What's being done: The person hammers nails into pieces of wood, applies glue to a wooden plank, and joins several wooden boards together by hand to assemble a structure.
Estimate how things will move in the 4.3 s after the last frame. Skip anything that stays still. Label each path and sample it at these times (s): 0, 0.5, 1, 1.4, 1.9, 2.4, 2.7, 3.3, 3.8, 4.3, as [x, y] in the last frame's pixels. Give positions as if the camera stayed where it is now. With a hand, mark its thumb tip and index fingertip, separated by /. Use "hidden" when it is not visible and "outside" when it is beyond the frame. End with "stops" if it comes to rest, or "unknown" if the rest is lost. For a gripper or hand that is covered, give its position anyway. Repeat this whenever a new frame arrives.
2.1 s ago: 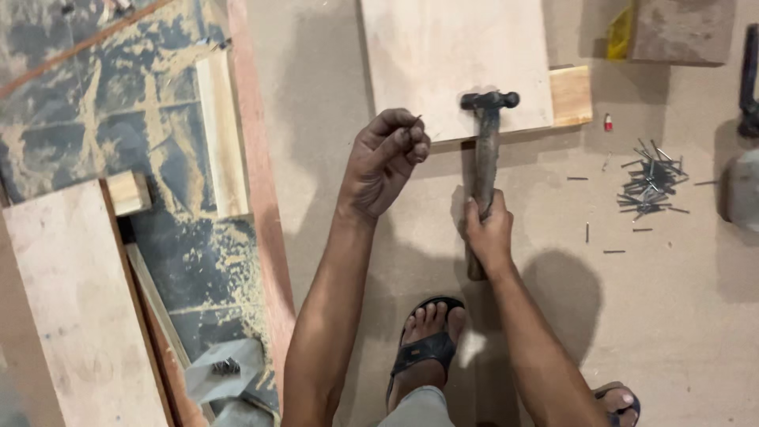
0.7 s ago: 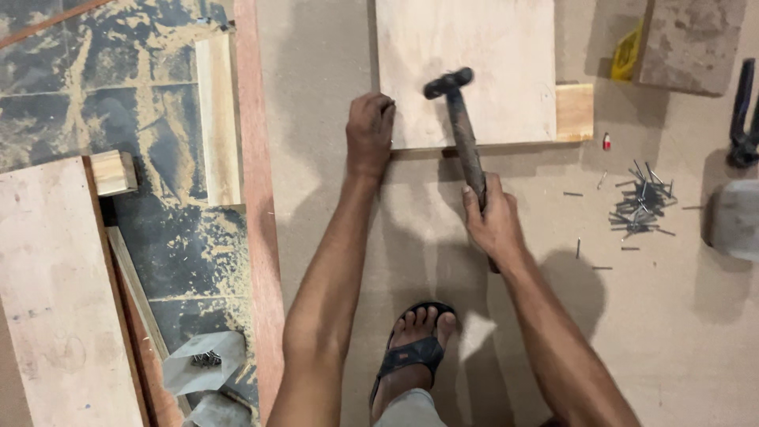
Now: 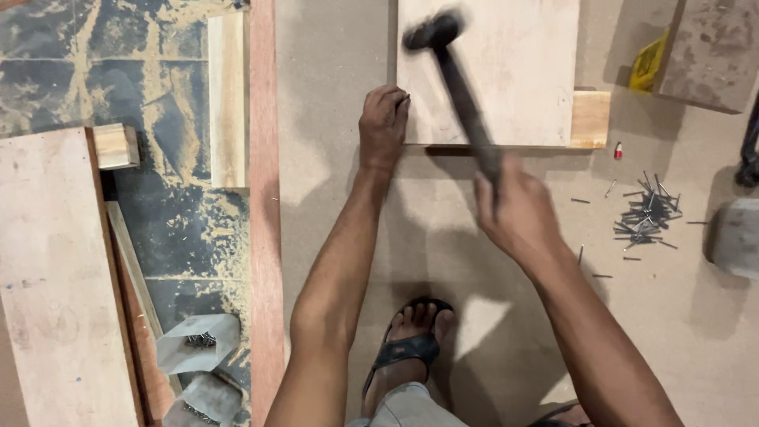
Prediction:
ball-peen hammer: [470, 116] [452, 136] [449, 140] [489, 149] [483, 154] [477, 156] [478, 154] [481, 151] [476, 152] [487, 140]
steel nail: [407, 100] [402, 105] [395, 112] [408, 112] stops
left hand: [407, 103]/[404, 96] [404, 109]/[401, 103] [399, 107]/[395, 101] [395, 184]/[382, 153] [394, 133]/[377, 98] [383, 156]/[383, 125] [415, 236]/[403, 201] [413, 255]/[402, 216] [431, 138]/[396, 86] [431, 151]/[392, 103]
right hand: [481, 176]/[491, 171] [467, 183]/[482, 172] [463, 179]/[476, 161] [484, 185]/[497, 184] [477, 189]/[491, 185] [474, 193]/[486, 184] [473, 191]/[486, 183] [475, 188]/[487, 177] [472, 189]/[485, 183] [481, 190]/[495, 180]

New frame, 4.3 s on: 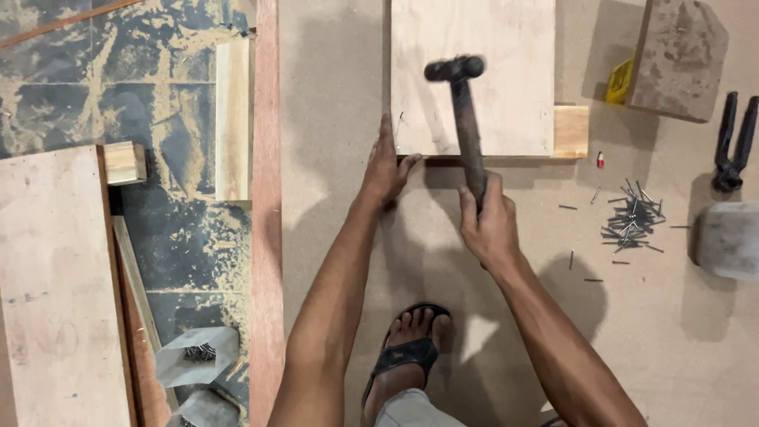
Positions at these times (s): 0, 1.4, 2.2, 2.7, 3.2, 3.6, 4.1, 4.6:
ball-peen hammer: [470, 145] [503, 137] [431, 148] [431, 148] [440, 134] [441, 143] [469, 130] [479, 142]
left hand: [419, 157]/[383, 111] [397, 225]/[381, 190] [396, 223]/[379, 188] [396, 227]/[379, 191] stops
right hand: [465, 190]/[478, 182] [491, 183]/[503, 183] [442, 189]/[453, 173] [443, 191]/[456, 180] [448, 186]/[459, 178] [448, 194]/[461, 175] [461, 188]/[469, 177] [451, 186]/[465, 178]

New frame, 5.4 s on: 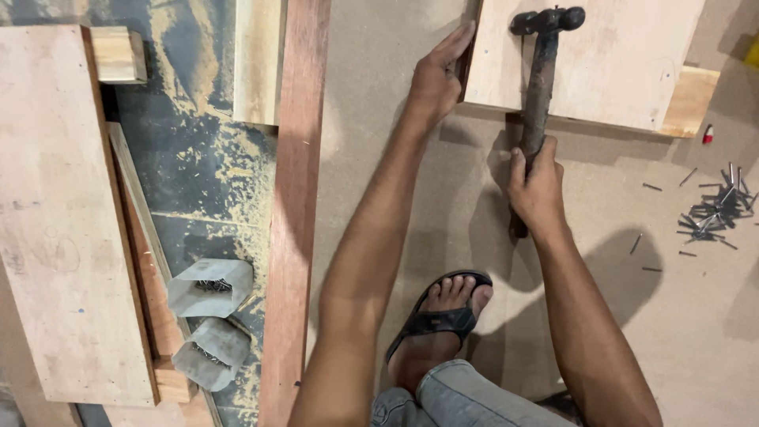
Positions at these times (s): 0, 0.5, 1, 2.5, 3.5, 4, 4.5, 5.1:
ball-peen hammer: [537, 101] [538, 101] [534, 100] [657, 255] [702, 271] [678, 215] [672, 188] [742, 178]
steel nail: hidden hidden hidden hidden outside [715, 107] [717, 114] [709, 111]
left hand: [451, 70]/[476, 22] [443, 119]/[469, 70] [423, 125]/[439, 83] [564, 158]/[602, 92] [680, 205]/[695, 195] [612, 85]/[619, 78] [618, 94]/[624, 86] [614, 97]/[620, 90]
right hand: [517, 151]/[531, 146] [516, 148]/[529, 147] [516, 145]/[530, 137] [613, 278]/[658, 278] [652, 275]/[667, 278] [630, 246]/[653, 237] [634, 234]/[652, 225] [703, 229]/[728, 220]

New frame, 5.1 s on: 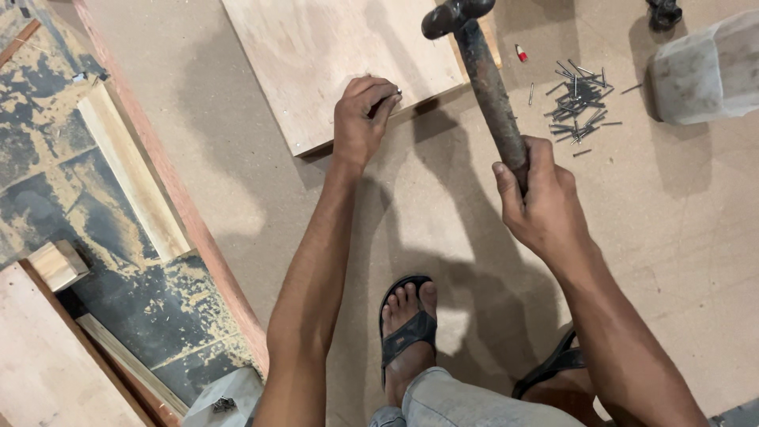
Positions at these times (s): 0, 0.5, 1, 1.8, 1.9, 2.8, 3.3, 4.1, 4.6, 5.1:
ball-peen hammer: [496, 109] [461, 130] [472, 119] [483, 127] [487, 127] [534, 94] [476, 102] [445, 117] [469, 112] [438, 139]
left hand: [397, 97]/[395, 91] [395, 102]/[395, 94] [394, 105]/[393, 99] [408, 176]/[390, 137] [412, 173]/[392, 133] [407, 162]/[383, 121] [406, 161]/[384, 122] [403, 158]/[380, 122] [410, 162]/[385, 123] [408, 164]/[385, 125]
right hand: [499, 165]/[517, 145] [479, 175]/[498, 156] [484, 179]/[502, 158] [486, 178]/[503, 149] [489, 180]/[504, 158] [514, 159]/[534, 142] [478, 166]/[492, 151] [453, 157]/[470, 143] [475, 161]/[489, 146] [451, 177]/[463, 162]

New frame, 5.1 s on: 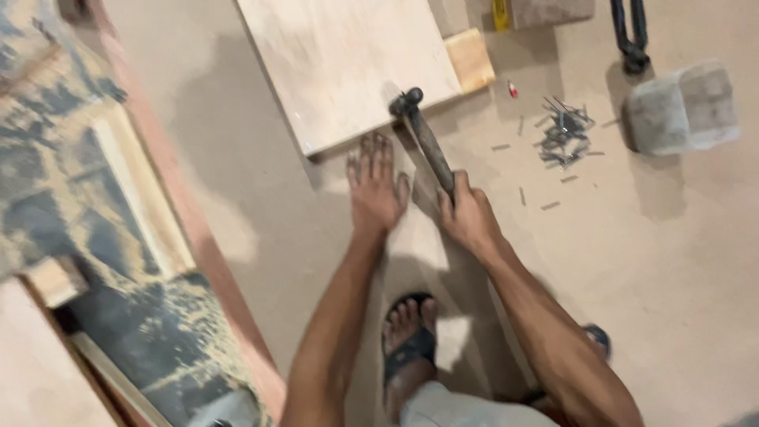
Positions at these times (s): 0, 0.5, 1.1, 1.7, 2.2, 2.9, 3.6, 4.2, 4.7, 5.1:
ball-peen hammer: [432, 152] [446, 141] [470, 120] [574, 190] [446, 155] [445, 182] [474, 168] [475, 144] [449, 131] [407, 141]
steel nail: hidden hidden hidden hidden hidden hidden [389, 147] [354, 115] stops
left hand: [403, 174]/[383, 138] [403, 177]/[381, 140] [402, 185]/[380, 148] [400, 181]/[377, 145] [389, 178]/[379, 147] [520, 143]/[521, 136] [384, 151]/[384, 138] [354, 118]/[353, 116] stops
right hand: [442, 187]/[453, 174] [459, 171]/[469, 160] [469, 179]/[484, 159] [469, 208]/[478, 197] [440, 192]/[451, 188] [433, 227]/[435, 217] [459, 194]/[468, 191] [460, 182]/[466, 178] [444, 178]/[455, 166] [430, 182]/[440, 166]

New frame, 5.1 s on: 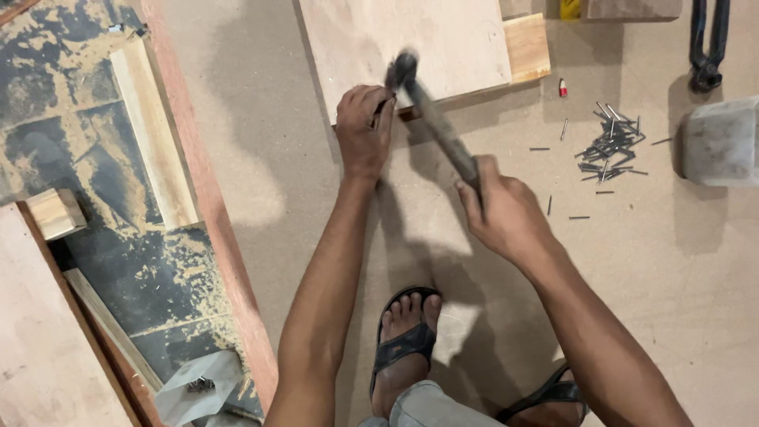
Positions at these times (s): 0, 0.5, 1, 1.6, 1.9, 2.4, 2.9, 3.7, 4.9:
ball-peen hammer: [444, 135] [448, 138] [451, 132] [451, 136] [611, 124] [569, 156] [489, 142] [641, 128] [432, 134]
left hand: [392, 102]/[389, 93] [393, 104]/[390, 97] [392, 104]/[390, 100] [398, 167]/[380, 135] [397, 168]/[378, 135] [396, 172]/[379, 139] [397, 164]/[380, 130] stops
right hand: [462, 183]/[474, 167] [465, 179]/[481, 166] [465, 171]/[482, 161] [467, 176]/[484, 166] [496, 179]/[499, 179] [468, 196]/[479, 188] [470, 189]/[493, 148] [517, 170]/[528, 152] [439, 186]/[454, 172]

